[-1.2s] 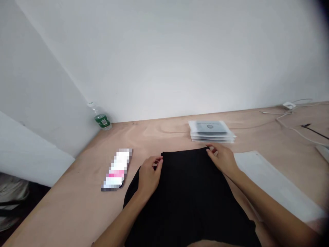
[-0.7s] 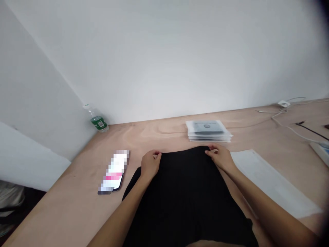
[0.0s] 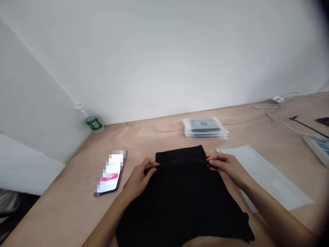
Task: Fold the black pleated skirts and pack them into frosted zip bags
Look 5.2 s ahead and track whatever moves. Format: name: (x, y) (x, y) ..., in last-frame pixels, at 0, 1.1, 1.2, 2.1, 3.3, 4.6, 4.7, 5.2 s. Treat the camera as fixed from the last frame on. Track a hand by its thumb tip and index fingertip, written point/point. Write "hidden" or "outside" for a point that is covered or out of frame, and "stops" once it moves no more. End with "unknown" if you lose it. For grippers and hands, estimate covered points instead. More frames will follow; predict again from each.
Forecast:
black pleated skirt: (184, 199) (182, 204) (181, 202) (175, 187) (188, 178) (178, 182) stops
right hand: (212, 161)/(209, 161) (249, 227)/(242, 230) (242, 215)/(238, 216) (210, 189)/(202, 179) (186, 197)/(170, 181) (194, 184)/(195, 171) (195, 186)/(194, 171) (188, 194)/(181, 173)

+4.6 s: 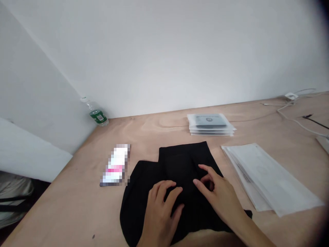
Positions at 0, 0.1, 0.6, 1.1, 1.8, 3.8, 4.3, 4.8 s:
black pleated skirt: (181, 177) (181, 177) (180, 178) (181, 176) (180, 185) hidden (183, 172) (178, 174)
frosted zip bag: (272, 178) (272, 178) (272, 178) (271, 175) (169, 160) (182, 164) (180, 171) (177, 172)
left hand: (175, 200)/(183, 190) (171, 199)/(180, 191) (176, 199)/(188, 196) (175, 203)/(188, 197) (160, 188)/(167, 172) (185, 196)/(200, 176) (174, 193)/(179, 188) (175, 190)/(177, 196)
right hand: (198, 180)/(198, 167) (198, 182)/(198, 167) (191, 189)/(185, 169) (232, 173)/(236, 164) (215, 185)/(210, 172) unknown

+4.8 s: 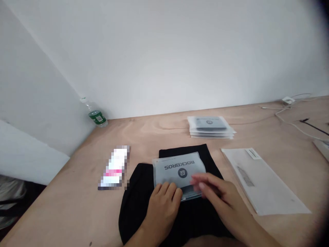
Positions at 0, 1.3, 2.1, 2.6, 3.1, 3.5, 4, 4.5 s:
black pleated skirt: (180, 177) (183, 176) (183, 184) (179, 182) (183, 179) (182, 176) (212, 114) (214, 121)
black pleated skirt: (188, 213) (188, 213) (188, 213) (188, 213) (188, 213) (188, 213) (188, 213) (187, 193)
frosted zip bag: (180, 176) (183, 176) (183, 183) (179, 182) (183, 179) (182, 176) (212, 114) (214, 121)
left hand: (177, 193)/(179, 200) (154, 203)/(159, 208) (176, 221)/(170, 177) (191, 202)/(180, 168) (162, 172)/(166, 161) (160, 168)/(164, 161) (161, 169)/(163, 161) (160, 157)/(159, 153)
right hand: (199, 185)/(190, 179) (163, 210)/(164, 213) (204, 209)/(195, 181) (185, 201)/(180, 171) (199, 189)/(193, 189) (196, 187)/(194, 189) (226, 120)/(225, 119) (209, 146)/(206, 142)

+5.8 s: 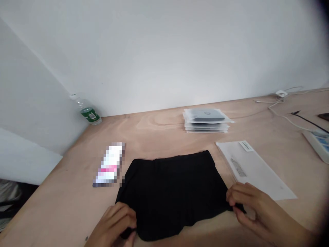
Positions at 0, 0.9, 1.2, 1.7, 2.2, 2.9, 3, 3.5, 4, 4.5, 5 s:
black pleated skirt: (177, 194) (171, 177) (174, 175) (185, 172) (173, 178) (183, 175) (184, 175) (189, 178) (184, 185) stops
frosted zip bag: (252, 169) (252, 169) (252, 169) (252, 169) (252, 169) (252, 169) (252, 169) (215, 149) (179, 156) (181, 156) (172, 151)
left hand: (132, 226)/(135, 227) (118, 197)/(113, 199) (131, 185)/(125, 190) (165, 194)/(158, 183) (152, 178)/(137, 169) (192, 201)/(198, 198) (195, 200)/(199, 199) (185, 181)/(195, 174) (172, 170)/(178, 169) (172, 172)/(175, 174) (157, 160)/(164, 153)
right hand: (235, 206)/(229, 209) (192, 198)/(181, 187) (167, 204)/(160, 191) (190, 189)/(178, 181) (208, 189)/(200, 187) (200, 175)/(194, 159) (210, 169)/(204, 158) (217, 160)/(215, 159) (193, 157)/(190, 158) (189, 169)/(186, 168) (184, 166)/(185, 165)

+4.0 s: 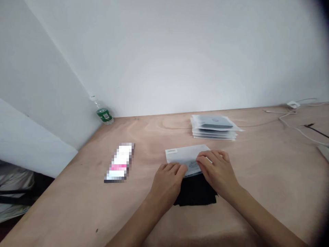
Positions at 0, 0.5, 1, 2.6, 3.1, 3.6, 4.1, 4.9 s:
black pleated skirt: (194, 189) (194, 189) (194, 189) hidden hidden (182, 167) (180, 168) (173, 171)
frosted zip bag: (189, 160) (190, 160) (184, 154) (181, 153) (188, 154) (182, 167) (180, 168) (172, 172)
left hand: (181, 172)/(186, 172) (180, 175)/(183, 178) (167, 161)/(174, 156) (191, 172)/(198, 161) (189, 183)/(200, 174) (173, 185)/(175, 188) (165, 189)/(166, 192) (144, 193)/(151, 194)
right hand: (201, 162)/(198, 162) (197, 174)/(194, 172) (193, 169)/(193, 169) unknown

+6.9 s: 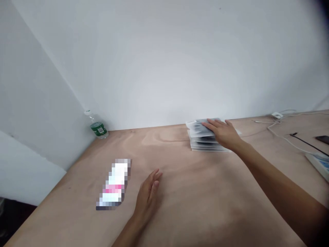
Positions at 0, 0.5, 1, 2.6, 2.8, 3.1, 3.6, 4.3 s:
black pleated skirt: (212, 127) (209, 135) (212, 134) (212, 134) (212, 134) (208, 150) (204, 222) (191, 218)
frosted zip bag: (211, 127) (209, 135) (212, 134) (212, 134) (212, 134) (208, 152) (206, 222) (193, 216)
left hand: (156, 180)/(158, 170) (159, 182)/(160, 173) (184, 211)/(187, 194) (179, 206)/(181, 209) (179, 207)/(181, 209) (170, 188)/(172, 189) (178, 186)/(176, 197) (161, 193)/(158, 206)
right hand: (219, 133)/(204, 125) (218, 143)/(203, 135) (196, 191)/(180, 180) (222, 143)/(222, 146) (219, 142)/(223, 145) (226, 154)/(225, 151) (191, 186)/(190, 188) (207, 175)/(210, 183)

